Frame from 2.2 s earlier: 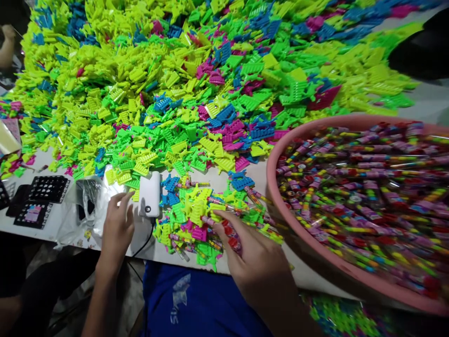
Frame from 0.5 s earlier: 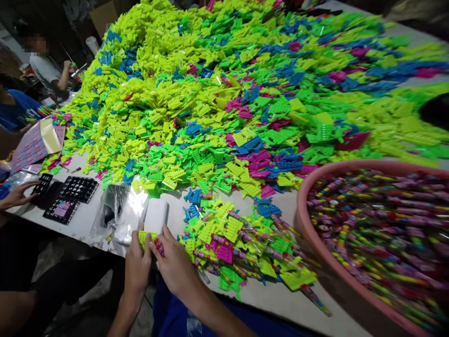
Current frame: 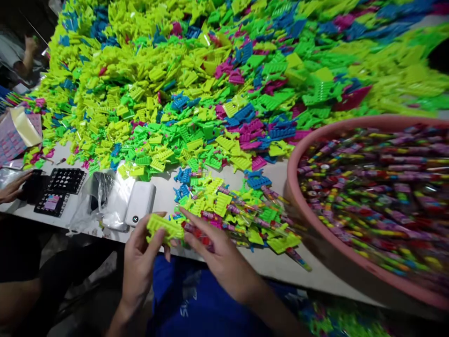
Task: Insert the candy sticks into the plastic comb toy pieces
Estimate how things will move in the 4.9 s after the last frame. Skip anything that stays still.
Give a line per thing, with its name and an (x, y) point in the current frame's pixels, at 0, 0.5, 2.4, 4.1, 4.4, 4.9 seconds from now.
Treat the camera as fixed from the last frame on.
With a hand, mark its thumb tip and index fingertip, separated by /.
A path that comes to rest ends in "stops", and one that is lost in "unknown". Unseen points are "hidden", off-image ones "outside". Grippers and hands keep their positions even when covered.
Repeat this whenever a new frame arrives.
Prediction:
yellow plastic comb toy: (165, 228) (223, 248) (220, 250) hidden hidden hidden
small bunch of red-capped candy sticks: (199, 235) (282, 263) (280, 286) (341, 300) (286, 256) (265, 234)
green plastic comb toy: hidden hidden hidden (142, 150) (125, 153) (226, 246)
left hand: (162, 227)/(159, 217) (224, 247)/(220, 228) (219, 277)/(211, 229) (143, 155)/(139, 148) (112, 148)/(112, 152) (212, 215)/(203, 206)
right hand: (180, 232)/(172, 215) (243, 245)/(233, 250) (251, 257)/(229, 228) (274, 265)/(244, 269) (246, 229)/(229, 234) (236, 212)/(222, 209)

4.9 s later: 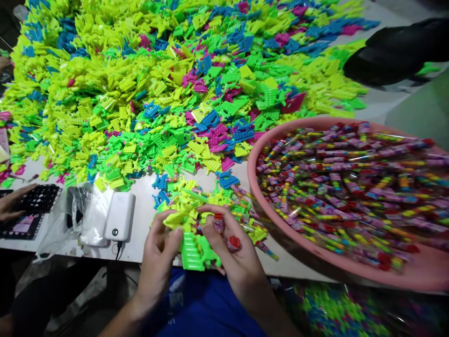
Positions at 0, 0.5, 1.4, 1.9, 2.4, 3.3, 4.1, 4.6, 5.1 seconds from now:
small bunch of red-capped candy sticks: (227, 236) (217, 237) (229, 235) (243, 265) (248, 261) (237, 270) (178, 240) (200, 248) (224, 236)
yellow plastic comb toy: (179, 220) (187, 215) (193, 241) (199, 242) (196, 242) (186, 236) hidden hidden hidden
green plastic comb toy: (196, 252) (187, 246) (173, 238) (170, 246) (171, 245) (167, 252) (113, 230) (165, 237) (190, 244)
yellow plastic comb toy: hidden hidden hidden hidden hidden hidden (125, 234) (170, 259) (175, 270)
right hand: (200, 218)/(193, 215) (193, 223)/(189, 223) (199, 223)/(196, 229) (210, 250)/(192, 241) (212, 240)/(192, 234) (205, 242)/(188, 221) (153, 231)/(147, 216) (175, 241)/(176, 241) (200, 241)/(194, 230)

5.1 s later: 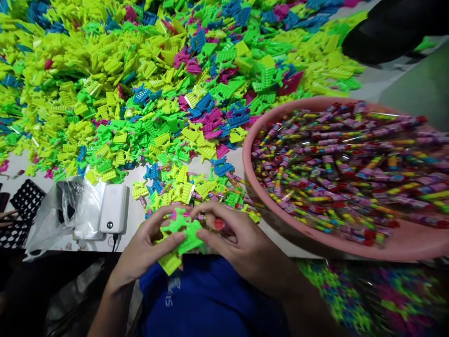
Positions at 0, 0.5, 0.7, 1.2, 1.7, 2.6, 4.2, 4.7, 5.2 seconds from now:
small bunch of red-capped candy sticks: (218, 224) (199, 232) (201, 230) (201, 236) (199, 241) (210, 232) hidden hidden hidden
green plastic comb toy: (184, 234) (176, 226) (175, 227) (173, 235) (171, 244) (183, 228) hidden hidden hidden
yellow plastic comb toy: (170, 260) (172, 257) (175, 255) (161, 259) (167, 268) (171, 269) hidden hidden (142, 210)
left hand: (184, 235)/(183, 213) (178, 227)/(166, 202) (178, 228)/(168, 211) (173, 236)/(168, 223) (172, 246)/(166, 240) (161, 235)/(164, 227) unknown
right hand: (194, 230)/(189, 220) (202, 229)/(185, 219) (202, 230)/(188, 224) (212, 235)/(194, 235) (207, 239)/(187, 237) (204, 233)/(188, 202) (267, 158)/(268, 160) (308, 138)/(301, 135) (330, 168)/(286, 174)

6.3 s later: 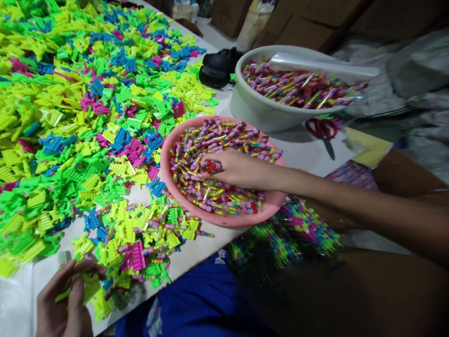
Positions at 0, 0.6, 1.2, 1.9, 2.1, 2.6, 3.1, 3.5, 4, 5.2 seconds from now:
yellow plastic comb toy: (84, 288) (90, 287) (88, 286) (76, 283) (78, 280) (89, 280) (136, 289) (122, 301) (127, 317) hidden
large bunch of red-capped candy sticks: (211, 167) (200, 177) (201, 169) (198, 188) (199, 192) (204, 193) (210, 244) (180, 276) (161, 253) (169, 292)
left hand: (85, 273)/(70, 266) (93, 272)/(81, 264) (90, 271)/(77, 265) (74, 266)/(65, 257) (77, 265)/(69, 256) (98, 265)/(93, 255) (146, 279)/(153, 262) (148, 296)/(153, 273) (145, 285)/(147, 276) (91, 234)/(106, 214)
right hand: (204, 174)/(205, 177) (197, 184)/(196, 179) (196, 179)/(197, 180) (192, 197)/(198, 198) (195, 199)/(194, 200) (201, 199)/(191, 197) (179, 264)/(180, 254) (154, 300)/(153, 274) (137, 254)/(124, 259) (148, 301)/(156, 306)

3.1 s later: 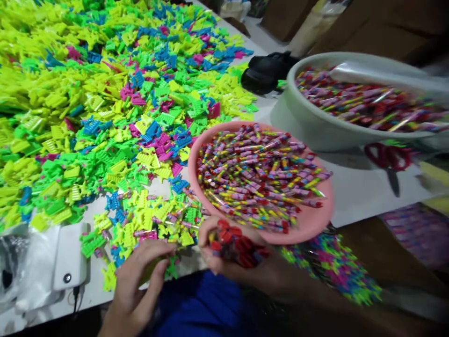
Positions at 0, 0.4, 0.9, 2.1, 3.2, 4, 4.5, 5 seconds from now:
yellow plastic comb toy: (151, 269) (136, 276) (138, 292) hidden hidden hidden hidden hidden
large bunch of red-capped candy sticks: (235, 246) (192, 271) (177, 243) (177, 282) (192, 224) (164, 210) (169, 230) (177, 262)
green plastic comb toy: hidden hidden hidden hidden hidden (84, 245) (111, 259) (138, 262)
bunch of green and yellow comb toys: hidden hidden hidden hidden hidden hidden (96, 251) (120, 273)
left hand: (160, 263)/(171, 249) (161, 279)/(167, 260) (156, 269)/(161, 261) (110, 211)/(125, 196) (107, 218)/(120, 209) (49, 232)/(67, 213) (87, 262)/(86, 245) (128, 275)/(120, 255)
right hand: (199, 257)/(199, 248) (164, 284)/(163, 261) (155, 238)/(139, 240) (155, 284)/(161, 292) (169, 223)/(164, 213) (170, 215)/(150, 202) unknown

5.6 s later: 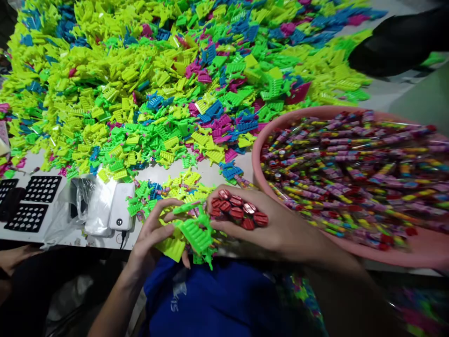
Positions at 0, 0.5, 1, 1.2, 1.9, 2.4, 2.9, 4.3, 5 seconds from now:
large bunch of red-capped candy sticks: (237, 210) (199, 206) (234, 215) (234, 221) (234, 233) (232, 238) (233, 246) (220, 221) (231, 226)
green plastic comb toy: (197, 236) (186, 233) (169, 217) (174, 220) (181, 220) (182, 225) (184, 221) (193, 203) hidden
bunch of green and yellow comb toys: (177, 234) (173, 224) (148, 207) (148, 214) (148, 232) (152, 240) (152, 223) (152, 225) (178, 234)
left hand: (177, 225)/(182, 205) (184, 215)/(176, 194) (170, 206)/(155, 188) (171, 211)/(151, 192) (179, 224)/(155, 215) (184, 226)/(163, 221) (180, 216)/(148, 203) (147, 204)/(160, 203) (173, 212)/(179, 217)
right hand: (204, 222)/(208, 213) (187, 217)/(191, 216) (200, 221)/(208, 216) (199, 224)/(206, 222) (200, 228)/(207, 235) (199, 226)/(208, 232) (201, 245)/(203, 228) (214, 223)/(204, 208) (195, 228)/(200, 227)

